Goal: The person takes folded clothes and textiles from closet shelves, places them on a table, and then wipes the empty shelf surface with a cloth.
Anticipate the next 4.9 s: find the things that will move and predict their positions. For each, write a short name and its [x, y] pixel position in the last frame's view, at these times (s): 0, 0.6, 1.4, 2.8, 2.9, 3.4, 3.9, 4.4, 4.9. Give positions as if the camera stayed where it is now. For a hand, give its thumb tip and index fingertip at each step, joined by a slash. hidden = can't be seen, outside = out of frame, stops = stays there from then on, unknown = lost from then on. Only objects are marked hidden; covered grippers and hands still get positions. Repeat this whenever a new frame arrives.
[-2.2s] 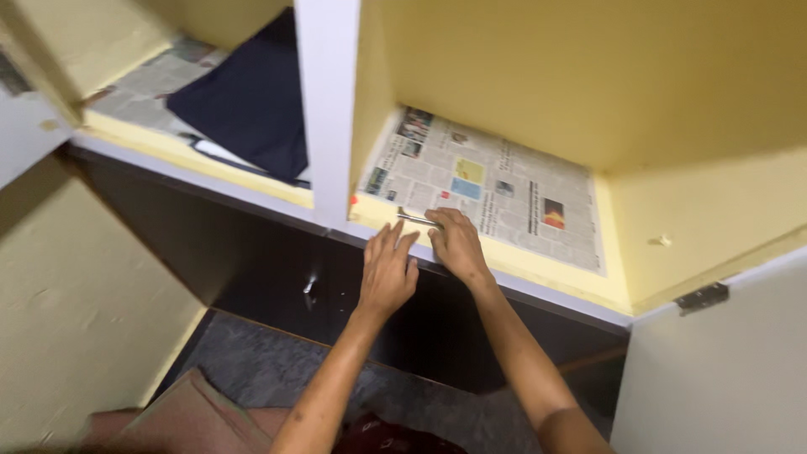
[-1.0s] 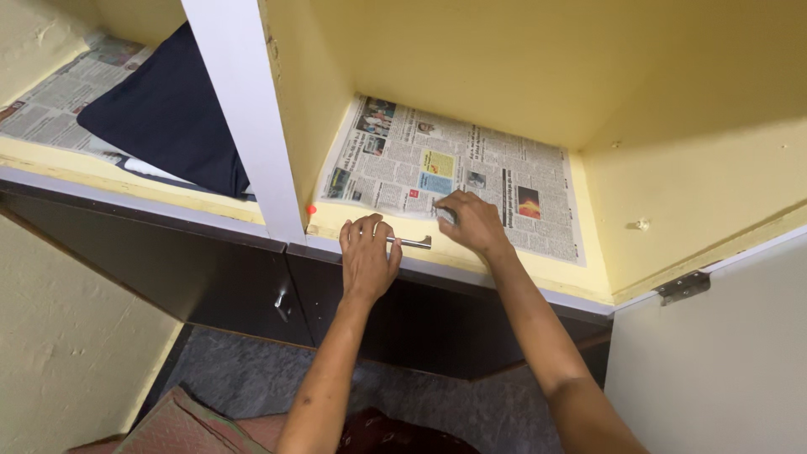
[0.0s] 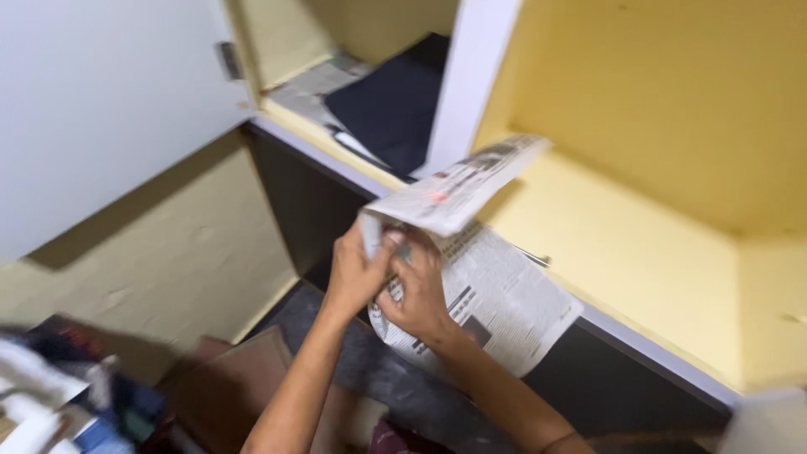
newspaper sheet: [460, 259] [208, 193] [213, 257] outside outside outside outside outside outside
left hand: [395, 234]/[392, 216] [161, 195]/[183, 195] [114, 242]/[55, 221] outside outside outside outside outside outside
right hand: [376, 287]/[384, 266] [280, 362]/[287, 345] [300, 212]/[297, 205] [109, 383]/[109, 305] [47, 429]/[30, 342] outside outside outside outside

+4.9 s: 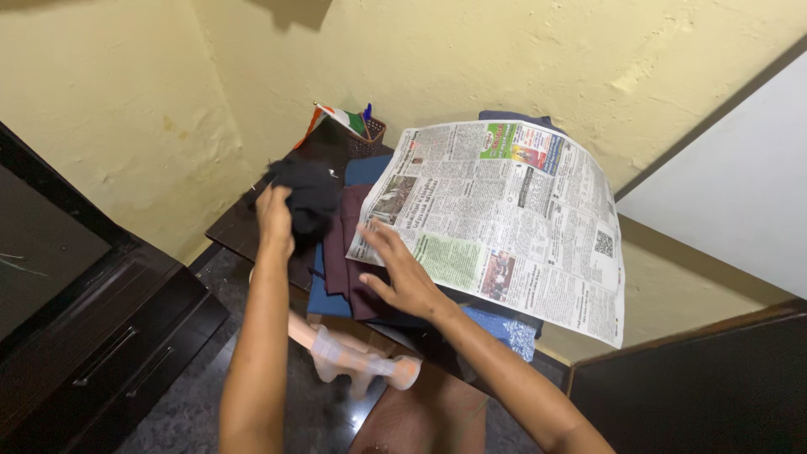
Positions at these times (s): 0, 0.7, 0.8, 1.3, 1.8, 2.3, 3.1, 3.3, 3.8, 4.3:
black cloth: [303, 199] [736, 323] [789, 372] outside outside outside outside outside outside outside
left hand: [287, 194]/[293, 181] [597, 343]/[628, 255] [633, 356]/[664, 317] outside outside outside outside outside outside outside
right hand: [363, 279]/[362, 232] [714, 310]/[715, 273] [785, 344]/[782, 308] outside outside outside outside outside outside outside

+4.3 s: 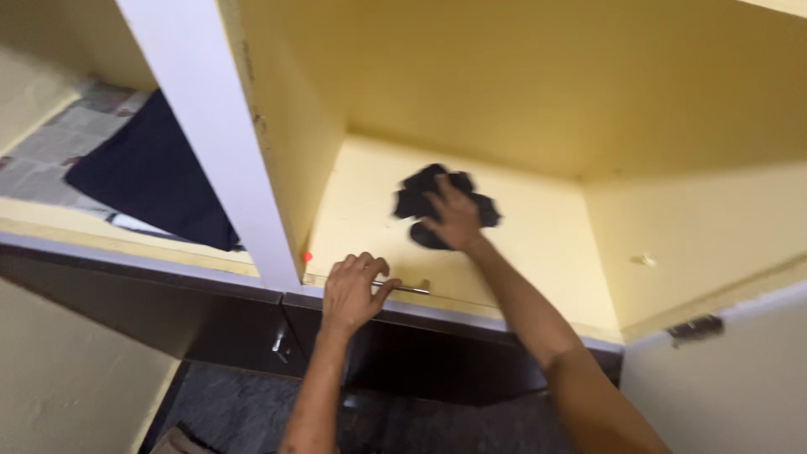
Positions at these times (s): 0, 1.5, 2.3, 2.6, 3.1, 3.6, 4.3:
black cloth: [441, 206] [433, 291] [416, 251] [540, 218] [383, 194] [413, 151] [326, 27]
metal cabinet handle: [398, 286] [342, 296] [335, 309] [331, 289] stops
left hand: [399, 281]/[385, 272] [371, 261]/[371, 254] [371, 268]/[362, 246] [368, 261]/[354, 243] [371, 253]/[361, 234] [325, 200]/[307, 166] [280, 107]/[216, 51]
right hand: [424, 225]/[429, 195] [416, 316]/[426, 287] [400, 275]/[422, 230] [509, 219]/[531, 201] [373, 213]/[386, 207] [407, 158]/[405, 121] [326, 16]/outside

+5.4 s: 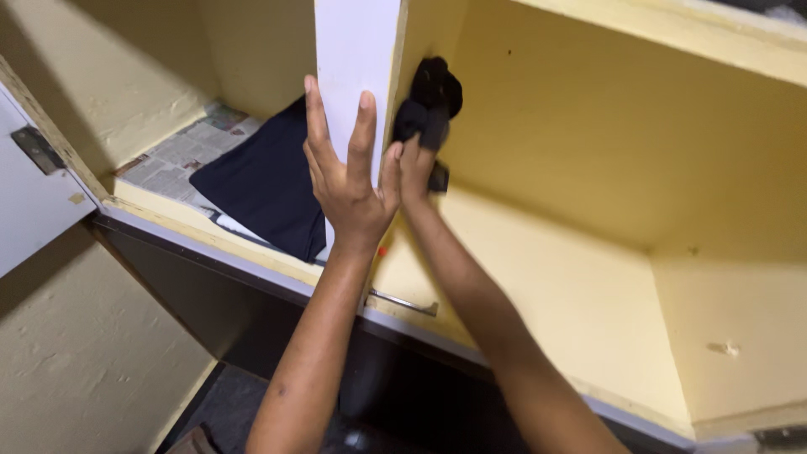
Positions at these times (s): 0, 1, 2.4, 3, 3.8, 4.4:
black cloth: [429, 116] [498, 276] outside [722, 196] [535, 134] [593, 149]
left hand: [399, 140]/[369, 97] [388, 154]/[361, 118] [578, 276]/[558, 245] [569, 280]/[552, 250] [559, 276]/[546, 245] [574, 274]/[562, 240]
right hand: [409, 131]/[428, 105] [476, 294]/[482, 264] outside [723, 198]/[735, 172] [522, 195]/[522, 180] [539, 185]/[543, 170]

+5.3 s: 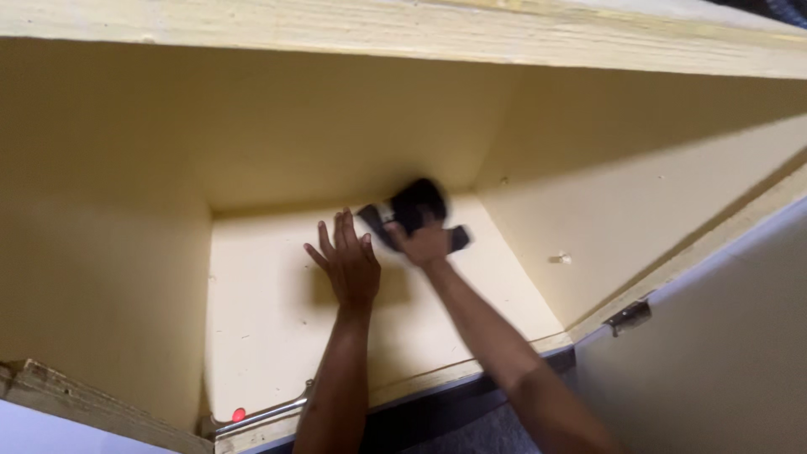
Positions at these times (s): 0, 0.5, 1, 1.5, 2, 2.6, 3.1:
black cloth: [414, 217] [476, 239] [287, 323] [433, 316] [348, 386] [493, 351] [301, 441]
left hand: [366, 236]/[344, 212] [358, 244]/[342, 233] [336, 290]/[343, 277] [280, 406]/[267, 395] [276, 403]/[268, 397] [276, 402]/[267, 395] [243, 421]/[257, 402]
right hand: [396, 229]/[417, 226] [464, 238]/[480, 214] [282, 329]/[299, 284] [433, 333]/[429, 304] [328, 410]/[339, 377] [484, 366]/[504, 348] outside/[298, 448]

